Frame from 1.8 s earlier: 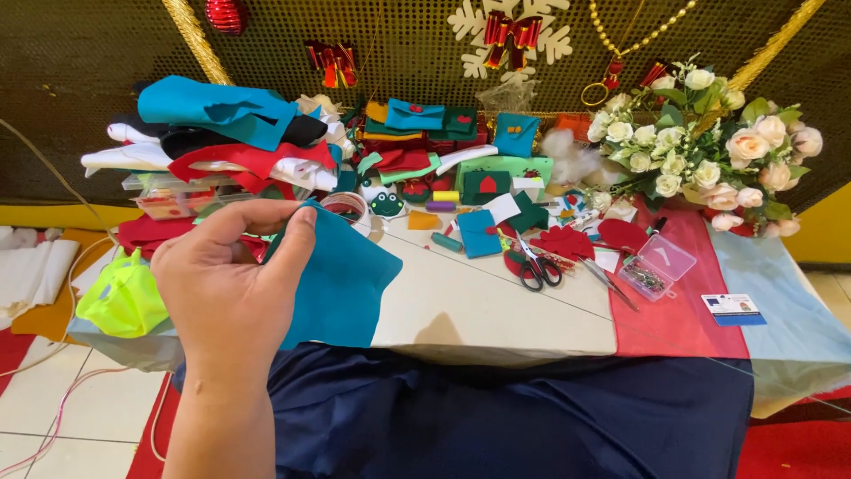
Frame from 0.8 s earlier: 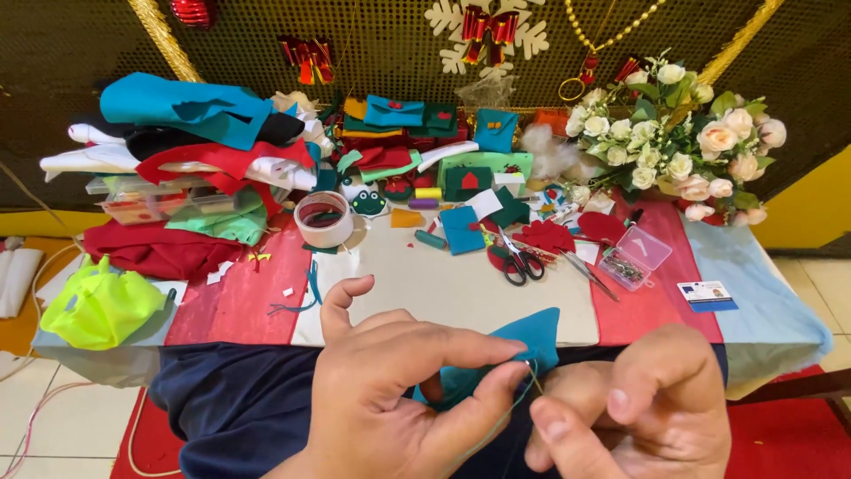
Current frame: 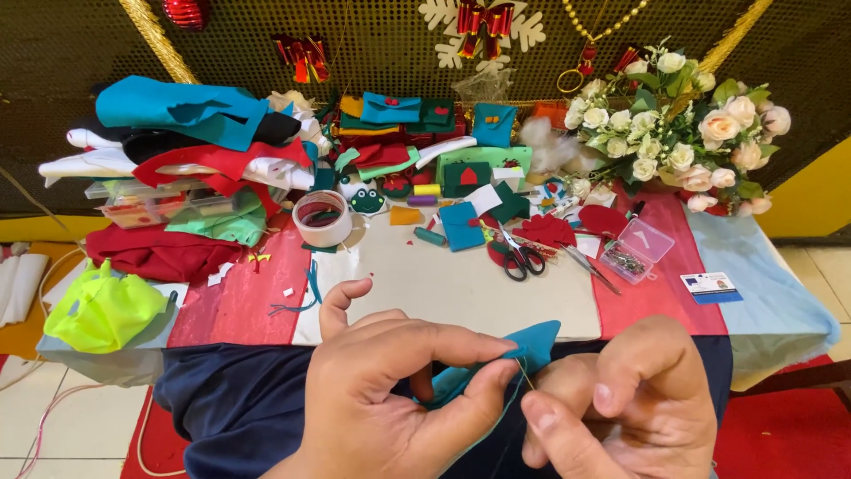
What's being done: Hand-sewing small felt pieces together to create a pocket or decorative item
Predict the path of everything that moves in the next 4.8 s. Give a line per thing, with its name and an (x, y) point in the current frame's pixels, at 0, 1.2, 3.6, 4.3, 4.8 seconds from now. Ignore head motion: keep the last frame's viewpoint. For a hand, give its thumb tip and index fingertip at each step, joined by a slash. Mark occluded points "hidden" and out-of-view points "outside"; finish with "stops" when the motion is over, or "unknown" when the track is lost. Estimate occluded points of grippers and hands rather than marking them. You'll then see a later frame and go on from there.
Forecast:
teal felt piece: (512, 357) (438, 321) (483, 432) (472, 421) (477, 413)
left hand: (504, 381)/(494, 372) (446, 373)/(483, 367) (440, 412)/(438, 395) (461, 389)/(461, 376) (472, 376)/(473, 362)
right hand: (538, 411)/(614, 389) (522, 433)/(571, 370) unknown

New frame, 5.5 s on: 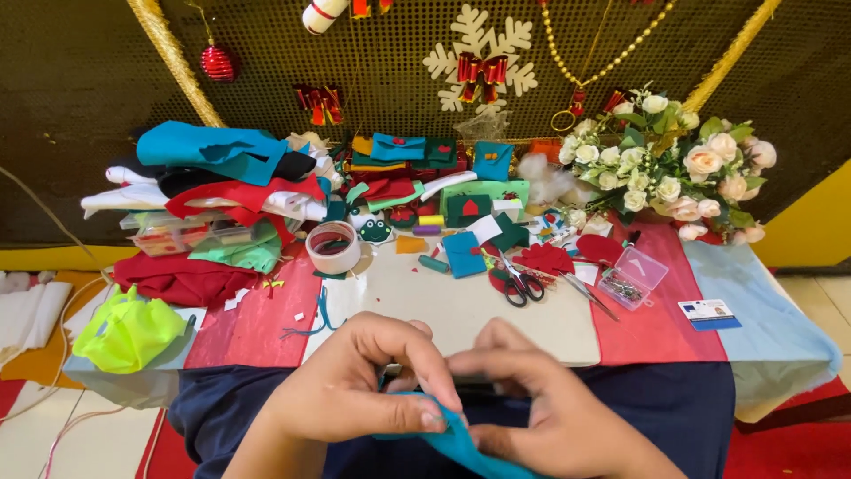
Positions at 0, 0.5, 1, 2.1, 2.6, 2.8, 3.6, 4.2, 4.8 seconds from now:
teal felt piece: (459, 442) (466, 439) (471, 434) (482, 432) (467, 416) (466, 383) (464, 382) (457, 391) (460, 393)
sewing needle with thread: hidden hidden hidden (569, 288) hidden hidden hidden hidden (537, 407)
left hand: (436, 427)/(445, 402) (445, 422)/(458, 371) (447, 411)/(465, 342) (460, 413)/(476, 343) (463, 395)/(467, 329) (472, 396)/(484, 333) (513, 412)/(479, 345) (487, 404)/(481, 391) (491, 403)/(487, 381)
right hand: (465, 445)/(438, 382) (470, 405)/(461, 356) (498, 368)/(495, 361) (586, 305)/(597, 284) (544, 334)/(540, 287) (506, 415)/(510, 362) (523, 410)/(521, 391) (532, 414)/(533, 382) (562, 450)/(610, 425)

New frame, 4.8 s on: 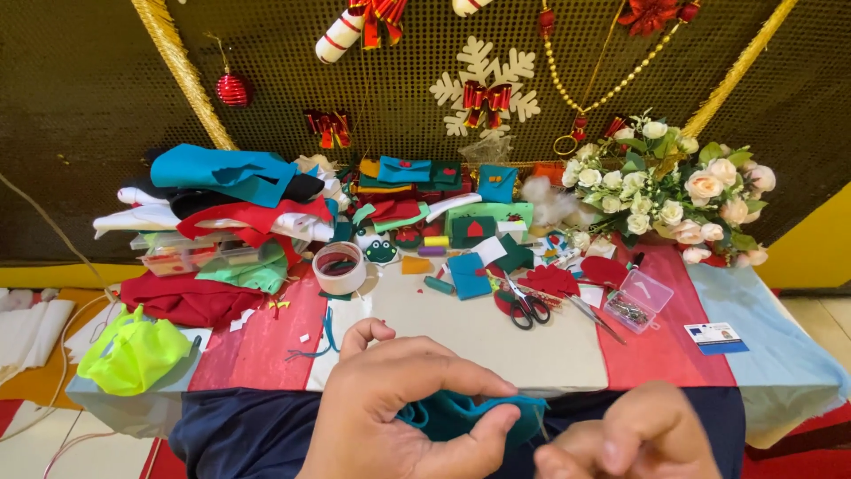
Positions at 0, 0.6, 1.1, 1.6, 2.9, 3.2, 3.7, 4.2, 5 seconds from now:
teal felt piece: (468, 416) (471, 418) (473, 418) (473, 411) (419, 394) (370, 378) (345, 396) (442, 372) (440, 373)
sewing needle with thread: (544, 430) (531, 422) (531, 421) (527, 415) (438, 370) (364, 340) (324, 357) (481, 382) (479, 376)
left hand: (499, 427)/(495, 405) (506, 428)/(498, 408) (506, 428)/(499, 409) (503, 416)/(498, 404) (412, 373)/(414, 356) (347, 336)/(347, 322) (302, 349)/(305, 332) (465, 381)/(461, 374) (460, 376)/(457, 375)
right hand: (570, 474)/(618, 448) (546, 465)/(601, 457) (546, 464)/(603, 461) (541, 452)/(598, 447) (592, 466)/(622, 389) (639, 395)/(659, 354) (687, 357)/(679, 332) (531, 345)/(505, 350) (487, 358)/(483, 368)

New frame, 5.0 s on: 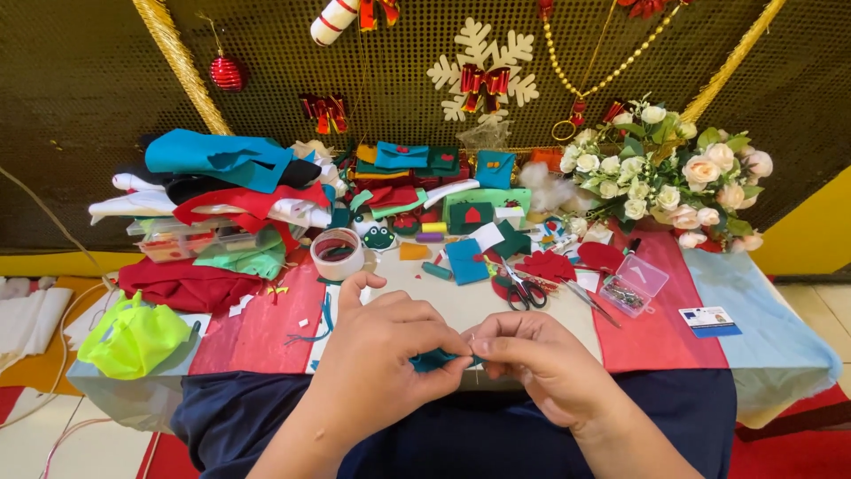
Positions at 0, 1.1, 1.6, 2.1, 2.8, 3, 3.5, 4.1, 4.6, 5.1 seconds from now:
teal felt piece: (436, 359) (405, 379) (431, 399) (426, 397) (448, 395) (456, 364) (427, 346) (472, 379) (469, 417) (473, 415)
sewing needle with thread: (476, 362) hidden hidden (566, 293) (651, 299) (555, 335) hidden hidden hidden hidden
left hand: (457, 362)/(453, 361) (402, 365)/(406, 352) (427, 386)/(432, 370) (430, 392)/(434, 375) (455, 402)/(456, 388) (485, 401)/(483, 406) (474, 402)/(495, 417) (494, 393)/(488, 397) (495, 420)/(484, 415) (497, 424)/(490, 416)
right hand: (484, 345)/(480, 355) (727, 307)/(748, 310) (464, 393)/(445, 368) (587, 300)/(583, 292) (580, 356)/(578, 326) (523, 436)/(510, 402) (525, 441)/(542, 432) (530, 418)/(555, 398) (533, 414)/(538, 400) (549, 425)/(535, 389)

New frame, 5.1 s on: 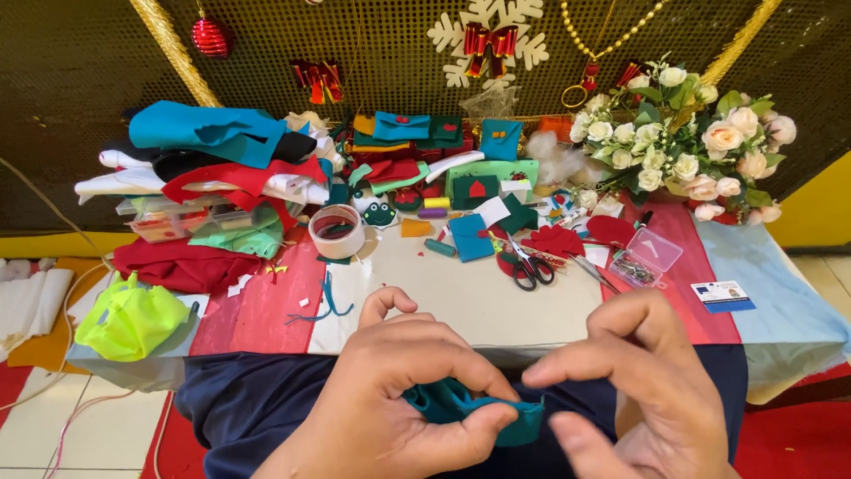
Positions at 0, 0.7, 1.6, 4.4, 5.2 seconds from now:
teal felt piece: (476, 408) (479, 394) (466, 391) (417, 400) (473, 390)
left hand: (501, 418)/(494, 411) (510, 411)/(501, 398) (501, 417)/(478, 384) (436, 422)/(428, 412) (497, 406)/(490, 362)

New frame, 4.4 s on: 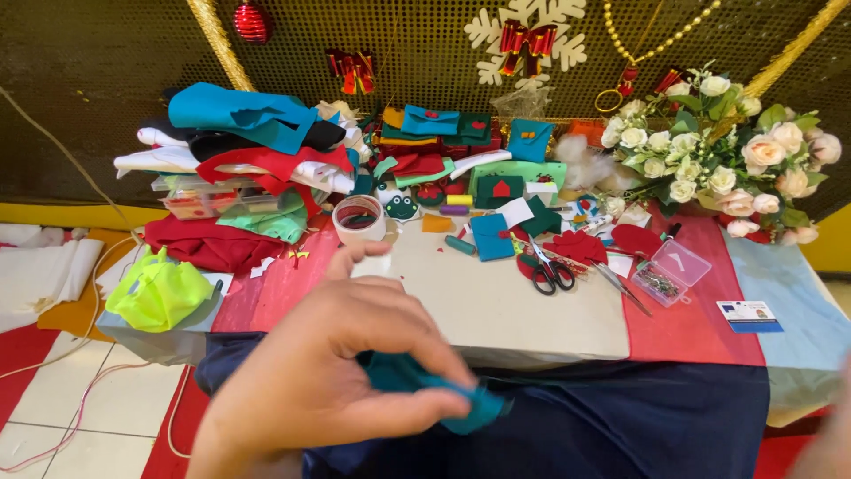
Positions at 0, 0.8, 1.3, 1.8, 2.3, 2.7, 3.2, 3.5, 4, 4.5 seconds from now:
teal felt piece: (439, 389) (493, 384) (500, 426) (517, 445) (514, 440) (514, 443) (498, 426) (492, 422) (492, 414) (492, 412)
sewing needle with thread: hidden hidden hidden (571, 426) (571, 424) (565, 426) (550, 412) (548, 414) (543, 389) (541, 380)
left hand: (456, 412)/(450, 402) (520, 402)/(516, 357) (516, 448)/(515, 428) (521, 450)/(516, 440) (524, 450)/(512, 433) (523, 457)/(507, 433) (511, 447)/(512, 429) (510, 439)/(505, 420) (506, 423)/(508, 411) (507, 421)/(508, 409)

